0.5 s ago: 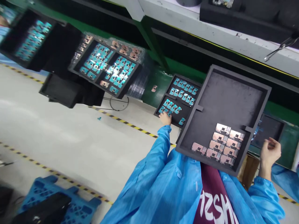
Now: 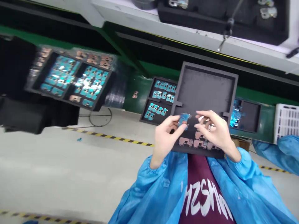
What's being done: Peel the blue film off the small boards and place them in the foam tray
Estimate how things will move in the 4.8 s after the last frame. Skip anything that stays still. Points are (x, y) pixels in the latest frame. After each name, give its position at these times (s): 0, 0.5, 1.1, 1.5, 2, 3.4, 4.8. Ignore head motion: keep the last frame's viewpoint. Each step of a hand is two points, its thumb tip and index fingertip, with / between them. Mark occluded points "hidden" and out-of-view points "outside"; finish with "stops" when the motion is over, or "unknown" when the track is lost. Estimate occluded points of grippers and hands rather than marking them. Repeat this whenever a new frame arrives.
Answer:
small copper board: (184, 119) (203, 122) (198, 122) (189, 131) (189, 134) stops
small copper board: (151, 116) (151, 116) (151, 116) (151, 116) (151, 116) (175, 118) (189, 119)
blue film piece: (184, 119) (205, 123) (200, 130) (228, 128) (234, 121) hidden hidden
blue film piece: hidden hidden hidden hidden hidden (175, 118) (234, 132)
left hand: (184, 126)/(181, 120) (203, 125)/(205, 124) (199, 123)/(198, 119) (191, 129)/(195, 130) (192, 130)/(194, 131) (173, 121)/(169, 116) (190, 118)/(189, 116)
right hand: (196, 127)/(196, 117) (210, 123)/(206, 123) (209, 137)/(203, 138) (237, 129)/(236, 128) (234, 118)/(233, 122) (199, 126)/(196, 117) (243, 132)/(244, 132)

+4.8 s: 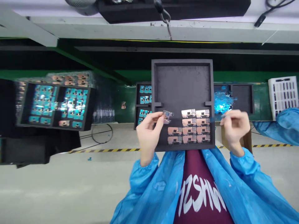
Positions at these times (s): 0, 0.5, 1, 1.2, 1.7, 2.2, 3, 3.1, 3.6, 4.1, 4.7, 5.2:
small copper board: (167, 116) (177, 122) stops
small copper board: (154, 113) (154, 113) (154, 113) (154, 113) (145, 113) (178, 118) (190, 118) (189, 117) (170, 109) (174, 112) stops
blue film piece: (216, 118) (222, 105) hidden hidden hidden hidden hidden hidden hidden hidden hidden hidden
blue film piece: hidden hidden hidden hidden (143, 113) (177, 118) (189, 123) (188, 123) (201, 138) (225, 106) (225, 101) hidden
left hand: (164, 116)/(164, 113) (177, 118)/(179, 118) (132, 119)/(133, 117) (153, 115)/(150, 115) (143, 113)/(144, 114) (176, 123)/(180, 122) (187, 118)/(189, 112) (187, 116)/(189, 111) (168, 110)/(167, 106) (172, 110)/(177, 109) (120, 119)/(124, 116) (148, 114)/(146, 113)
right hand: (224, 116)/(225, 116) (222, 107)/(223, 107) (226, 105)/(231, 108) (226, 109)/(230, 110) (228, 102)/(231, 99) (178, 117)/(180, 118) (197, 125)/(192, 124) (196, 128)/(191, 128) (205, 139)/(204, 141) (230, 103)/(229, 106) (224, 99)/(226, 101) (227, 115)/(229, 116)

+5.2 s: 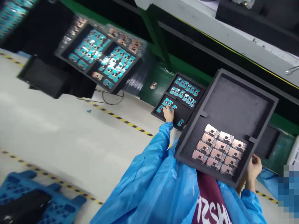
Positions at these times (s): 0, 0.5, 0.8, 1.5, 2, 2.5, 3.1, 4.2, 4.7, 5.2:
small copper board: (173, 108) (182, 120) (213, 136) (219, 141) (194, 124) (192, 127) (197, 129) stops
small copper board: (160, 108) (160, 108) (160, 108) (160, 108) hidden hidden (161, 108) hidden hidden (215, 141)
blue film piece: hidden (191, 126) (234, 153) (237, 161) (261, 157) (251, 141) hidden hidden hidden hidden
left hand: (174, 110)/(172, 108) (191, 132)/(186, 122) (236, 160)/(232, 150) (239, 156)/(235, 147) (203, 130)/(202, 127) (201, 129)/(198, 129) (163, 110)/(164, 110) unknown
right hand: (250, 154)/(250, 154) (257, 157)/(255, 147) (238, 154)/(235, 149) (244, 162)/(243, 161) (268, 163)/(268, 160) (259, 138)/(252, 141) (250, 142)/(254, 145) (262, 167)/(265, 157) unknown

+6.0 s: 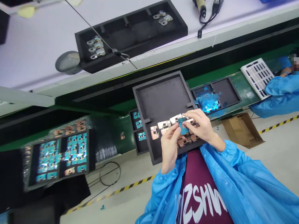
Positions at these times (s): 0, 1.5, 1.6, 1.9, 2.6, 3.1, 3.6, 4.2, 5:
small copper board: (183, 126) (158, 147) stops
small copper board: hidden hidden hidden hidden (141, 132) (136, 136) (171, 126) (179, 126) (174, 80)
blue film piece: (183, 128) hidden (211, 103) (208, 102) hidden hidden hidden hidden hidden
blue film piece: hidden hidden hidden hidden hidden (134, 136) (169, 126) (178, 128) (210, 102)
left hand: (181, 127)/(179, 123) (155, 147)/(156, 146) (155, 147)/(156, 147) (156, 143)/(155, 144) (143, 133)/(141, 132) (134, 138)/(133, 137) (166, 127)/(169, 129) (176, 125)/(177, 122) (171, 80)/(172, 79)

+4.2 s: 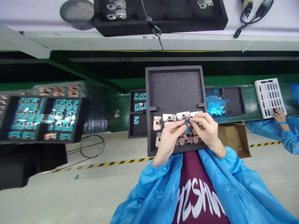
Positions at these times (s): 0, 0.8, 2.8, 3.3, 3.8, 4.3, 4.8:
small copper board: (188, 126) (192, 77) hidden hidden (191, 75) stops
small copper board: (136, 120) hidden (131, 125) (79, 152) (189, 116) (201, 126) (202, 127)
blue film piece: (188, 129) (219, 109) hidden hidden hidden hidden hidden
blue film piece: hidden hidden hidden (71, 158) (188, 119) (205, 128) (205, 132)
left hand: (187, 126)/(186, 121) (191, 76)/(192, 75) (131, 122)/(131, 123) (65, 160)/(84, 149) (189, 124)/(186, 123) (204, 128)/(203, 129) (206, 131)/(205, 124)
right hand: (193, 121)/(188, 121) (223, 106)/(223, 107) unknown

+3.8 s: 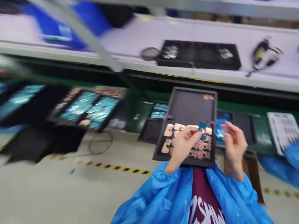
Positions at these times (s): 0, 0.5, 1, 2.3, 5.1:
small copper board: (203, 129) (216, 143) (216, 144) (209, 103) (210, 105)
blue film piece: (203, 129) (216, 143) (216, 146) (228, 130) hidden
left hand: (204, 133)/(201, 133) (215, 142)/(213, 144) (217, 145)/(216, 140) (209, 102)/(210, 101) (208, 150)/(212, 140)
right hand: (217, 130)/(220, 119) (222, 140)/(218, 139) (221, 142)/(219, 138) (229, 128)/(228, 129) (210, 142)/(206, 139)

